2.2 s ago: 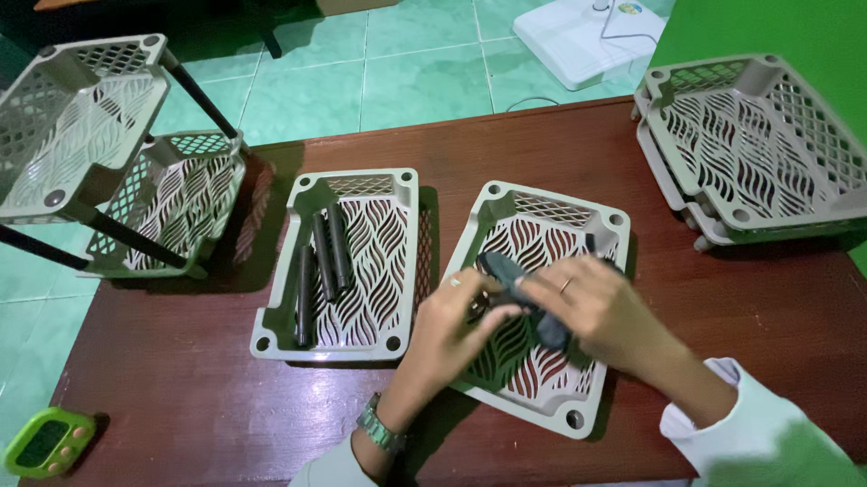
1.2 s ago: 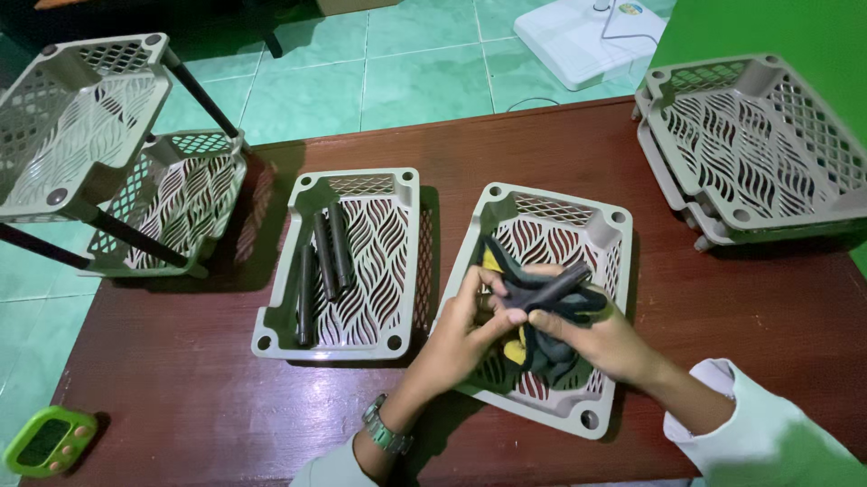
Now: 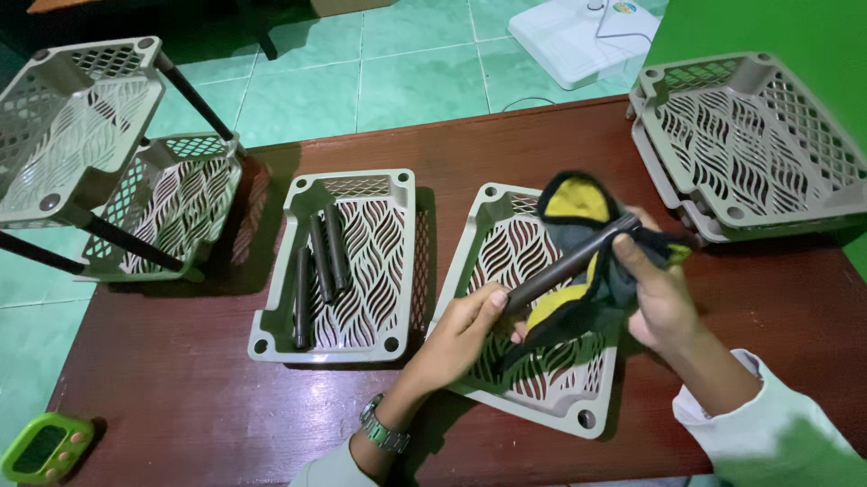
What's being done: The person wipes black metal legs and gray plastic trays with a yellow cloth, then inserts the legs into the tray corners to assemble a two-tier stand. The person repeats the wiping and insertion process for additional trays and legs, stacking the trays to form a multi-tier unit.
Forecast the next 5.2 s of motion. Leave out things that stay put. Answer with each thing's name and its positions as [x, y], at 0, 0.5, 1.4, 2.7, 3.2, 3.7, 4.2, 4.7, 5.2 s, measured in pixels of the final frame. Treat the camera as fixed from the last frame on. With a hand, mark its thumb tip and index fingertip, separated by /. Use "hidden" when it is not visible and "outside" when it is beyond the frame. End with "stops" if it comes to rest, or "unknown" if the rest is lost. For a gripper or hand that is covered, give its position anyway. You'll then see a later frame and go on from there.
gray and yellow cloth: [593, 264] [610, 252] [572, 276] [599, 262] [673, 293] stops
black metal leg: [569, 264] [554, 273] [484, 268] [539, 272] [537, 267] [681, 201] [633, 170] [629, 173] [609, 141]
gray plastic tray: [531, 308] [531, 308] [531, 308] [531, 308] [531, 308] [532, 303] [533, 302] [529, 298] [524, 264]
left hand: [507, 296]/[520, 314] [516, 311]/[505, 308] [479, 279]/[490, 251] [505, 299]/[510, 283] [518, 302]/[515, 288] [552, 366]/[535, 300] [550, 365]/[534, 312] [543, 342]/[531, 313] [351, 282]/[337, 260]
right hand: [608, 244]/[596, 228] [629, 224]/[622, 209] [566, 269]/[561, 244] [605, 240]/[601, 227] [645, 241]/[645, 227] [681, 176]/[700, 174] [614, 153]/[637, 151] [610, 159]/[635, 149] [613, 229]/[642, 165]

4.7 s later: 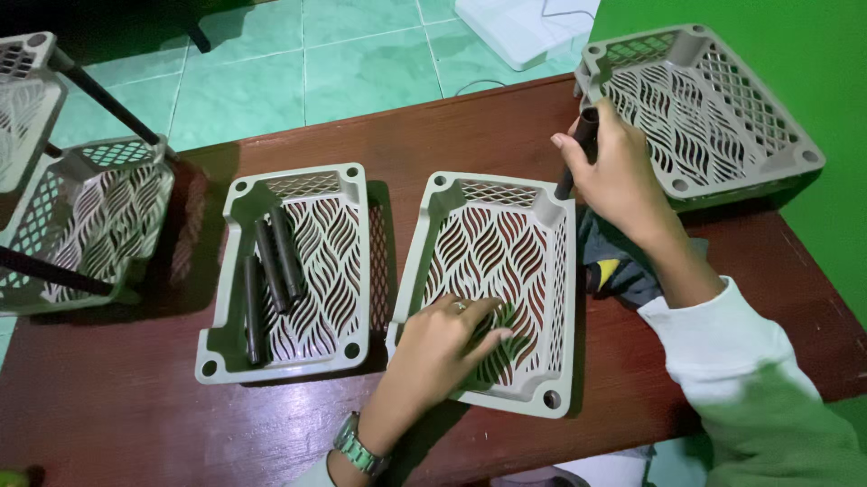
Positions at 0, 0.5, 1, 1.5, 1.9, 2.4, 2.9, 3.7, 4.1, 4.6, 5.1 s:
gray and yellow cloth: [623, 268] [623, 268] [629, 265] [460, 279] [458, 281] [471, 295] [476, 294] [513, 268] [486, 286] [491, 285] [478, 294]
black metal leg: [576, 154] [553, 122] stops
black metal leg: [289, 253] [289, 253] [304, 207] [471, 222] [495, 234] [508, 245] [505, 266] [487, 267] [450, 289] [470, 279] [492, 269]
gray plastic tray: [490, 288] [481, 253] stops
left hand: [505, 333]/[491, 304] [304, 289]/[288, 267] [318, 251]/[302, 233] [447, 297]/[457, 266] [459, 310]/[463, 294] [456, 304]/[444, 249] [441, 285]/[447, 268] [452, 285]/[447, 268] [464, 303]/[446, 275] [461, 305]/[448, 273] [461, 310]/[445, 273]
right hand: [558, 141]/[581, 129] [566, 211]/[589, 144] [613, 257]/[613, 213] [482, 297]/[457, 245] [473, 322]/[451, 290] [484, 301]/[462, 283] [486, 293]/[468, 277] [540, 244]/[520, 225] [512, 282]/[493, 259] [516, 277]/[497, 257] [512, 281]/[496, 265]

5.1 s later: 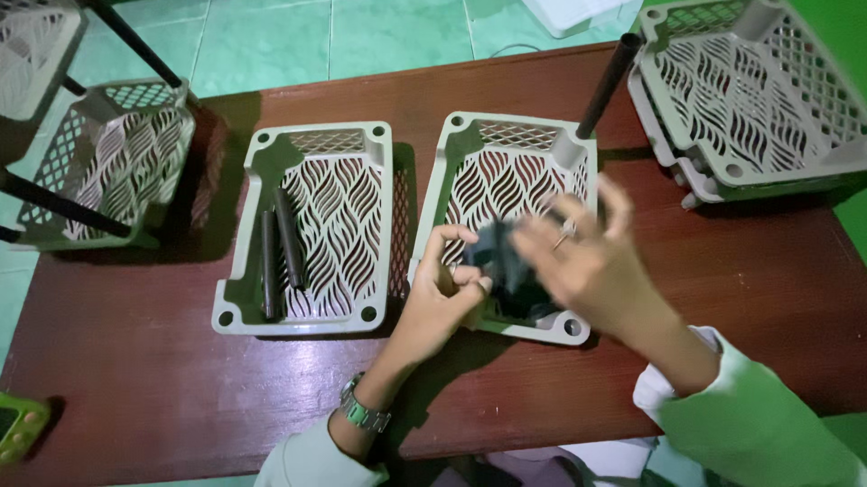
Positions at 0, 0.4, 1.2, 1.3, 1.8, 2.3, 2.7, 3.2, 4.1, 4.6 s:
gray and yellow cloth: [509, 268] [502, 276] [521, 281] [517, 283] [517, 279] [520, 278] [524, 276] [534, 275] [531, 286] [534, 282]
black metal leg: [523, 244] [545, 235] [489, 257] [485, 258] [462, 256] [423, 241] [517, 240] [536, 235] [561, 230] [554, 209]
left hand: [486, 284]/[472, 245] [484, 292]/[473, 244] [495, 286]/[498, 250] [490, 275]/[496, 249] [467, 256]/[462, 257] [459, 251]/[462, 237] [498, 284]/[505, 238] [498, 281]/[492, 266] [498, 280]/[498, 290] [508, 282]/[500, 292]
right hand: [541, 259]/[526, 241] [523, 270]/[506, 256] [527, 287]/[527, 249] [528, 288]/[531, 249] [534, 282]/[521, 238] [530, 278]/[525, 233] [524, 285]/[523, 235] [535, 270]/[524, 232] [532, 280]/[522, 246] [532, 272]/[523, 251]

